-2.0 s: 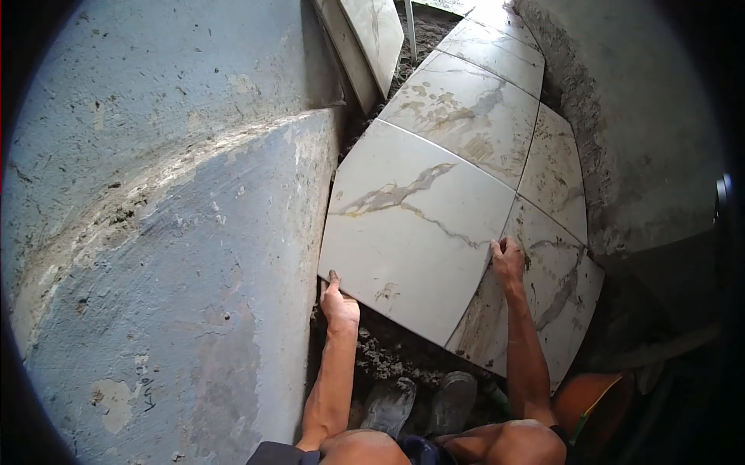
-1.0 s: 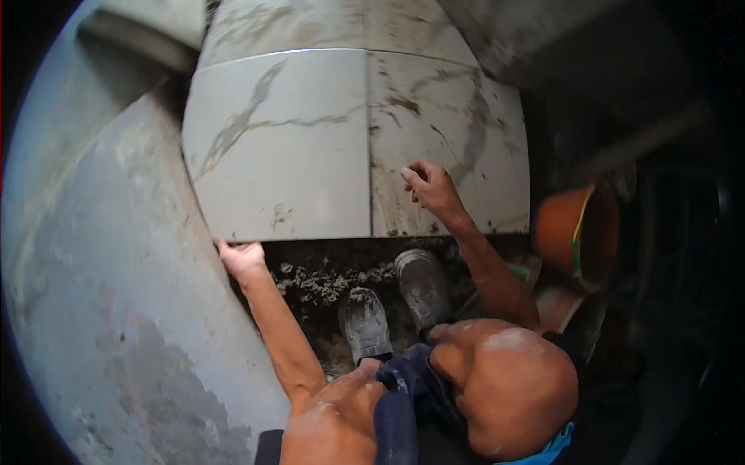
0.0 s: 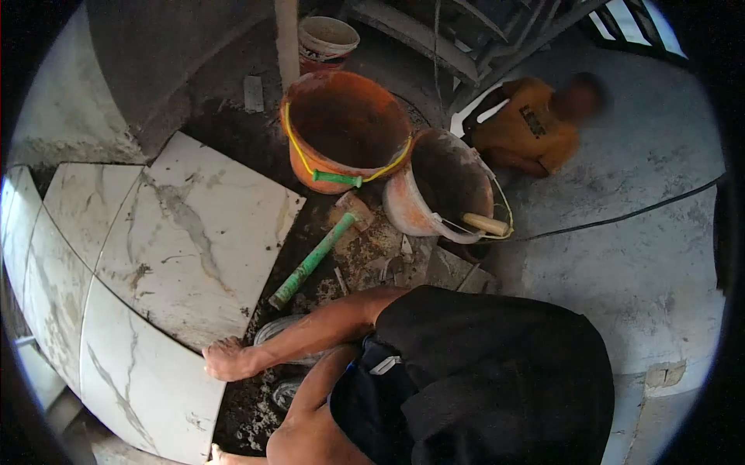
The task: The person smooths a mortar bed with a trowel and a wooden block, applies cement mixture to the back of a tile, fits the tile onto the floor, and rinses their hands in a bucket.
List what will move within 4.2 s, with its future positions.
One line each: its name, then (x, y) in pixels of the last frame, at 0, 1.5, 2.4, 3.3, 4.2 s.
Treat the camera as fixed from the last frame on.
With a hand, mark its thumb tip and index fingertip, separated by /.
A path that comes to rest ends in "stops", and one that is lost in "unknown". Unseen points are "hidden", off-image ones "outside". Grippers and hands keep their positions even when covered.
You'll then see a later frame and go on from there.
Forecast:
white marble-patterned tile with a branching gray vein: (145, 378) hidden hidden (344, 177) (350, 195)
right hand: (211, 371)/(215, 360) (151, 436)/(164, 442) unknown

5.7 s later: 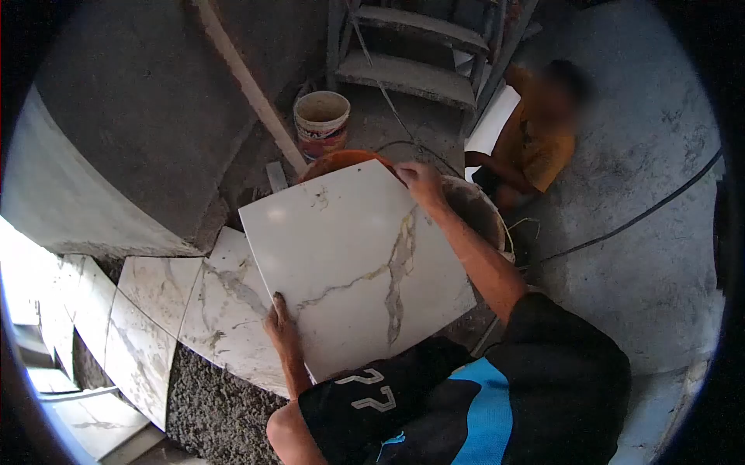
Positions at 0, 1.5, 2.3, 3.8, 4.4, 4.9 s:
right hand: (400, 170)/(399, 167) (424, 188)/(424, 187) (390, 165)/(394, 167) (376, 154)/(385, 158) stops

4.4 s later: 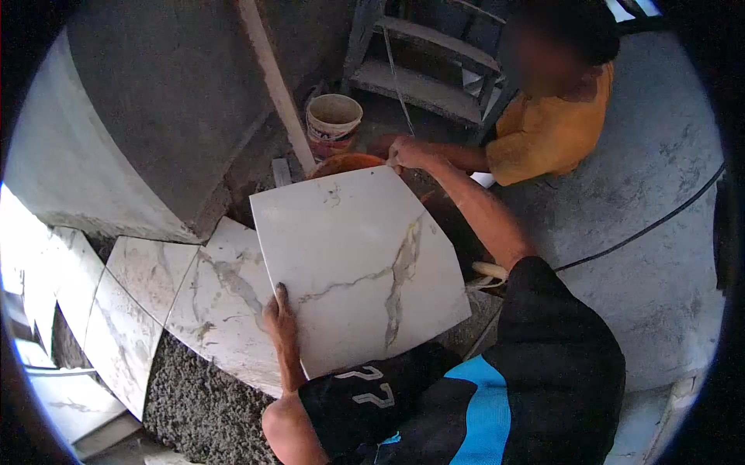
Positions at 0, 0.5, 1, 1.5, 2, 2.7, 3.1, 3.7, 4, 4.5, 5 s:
white marble-patterned tile with a branching gray vein: (355, 267) (356, 268) (356, 267) (356, 268) (356, 268) (355, 268) (356, 268) (356, 270) (355, 268) (356, 268) (369, 241)
left hand: (278, 286)/(288, 303) (278, 287)/(288, 306) (278, 287)/(288, 308) (277, 286)/(287, 304) (277, 285)/(286, 298) (279, 285)/(287, 301) (279, 286)/(286, 300) (281, 287)/(285, 297) (279, 285)/(288, 305) (279, 281)/(285, 294) (276, 233)/(286, 252)
right hand: (386, 163)/(396, 168) (388, 161)/(394, 165) (404, 174)/(409, 177) (388, 157)/(399, 160) (395, 166)/(402, 167) (401, 171)/(403, 175) (399, 171)/(402, 175) (387, 161)/(393, 164) (401, 172)/(406, 175) (425, 215)/(428, 220) (365, 209)/(339, 188)

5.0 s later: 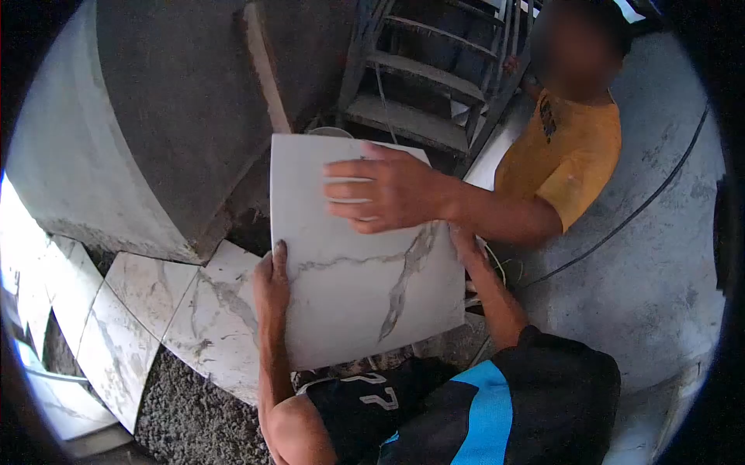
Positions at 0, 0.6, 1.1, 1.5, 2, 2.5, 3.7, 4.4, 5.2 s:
white marble-patterned tile with a branching gray vein: (363, 250) (414, 215) (551, 164) (544, 180) hidden hidden hidden hidden hidden
orange bucket with yellow handle and green grip: (342, 189) (342, 189) (342, 189) (342, 189) (342, 189) (342, 189) (342, 189) (315, 215) (163, 449)
left hand: (279, 244)/(287, 264) (351, 194)/(353, 188) (110, 201)/(119, 194) (99, 371)/(98, 374) (148, 450)/(139, 449) (166, 459)/(161, 460) (189, 430)/(179, 418) (201, 396)/(193, 385) outside
right hand: (359, 219)/(337, 201) (496, 207)/(480, 206) (529, 177)/(516, 175) (413, 193)/(404, 193) (347, 289)/(342, 284) (308, 406)/(310, 401) (394, 253)/(387, 271) (374, 234)/(371, 230) (109, 411)/(100, 399)

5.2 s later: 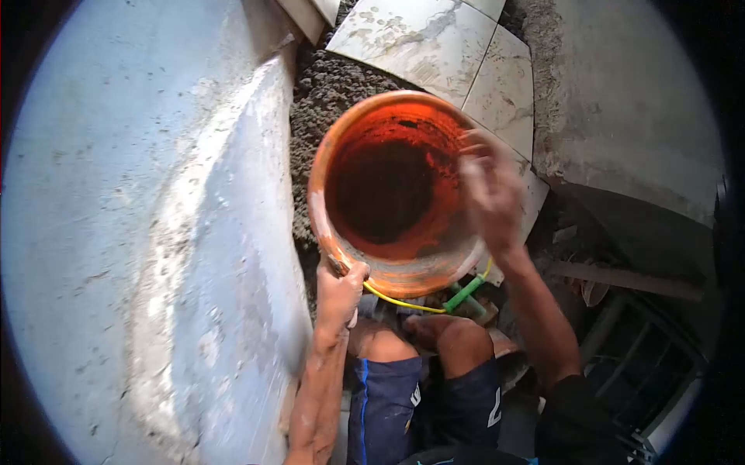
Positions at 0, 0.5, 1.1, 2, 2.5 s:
orange bucket with yellow handle and green grip: (402, 193) (373, 283) (357, 284) (377, 250) (384, 268)
left hand: (363, 267)/(354, 245) (346, 355)/(334, 340) (328, 357)/(317, 341) (344, 317)/(334, 300) (346, 336)/(335, 317)
right hand: (468, 159)/(474, 134) (375, 235)/(359, 237) (360, 235)/(344, 239) (427, 165)/(404, 161) (404, 238)/(398, 244)

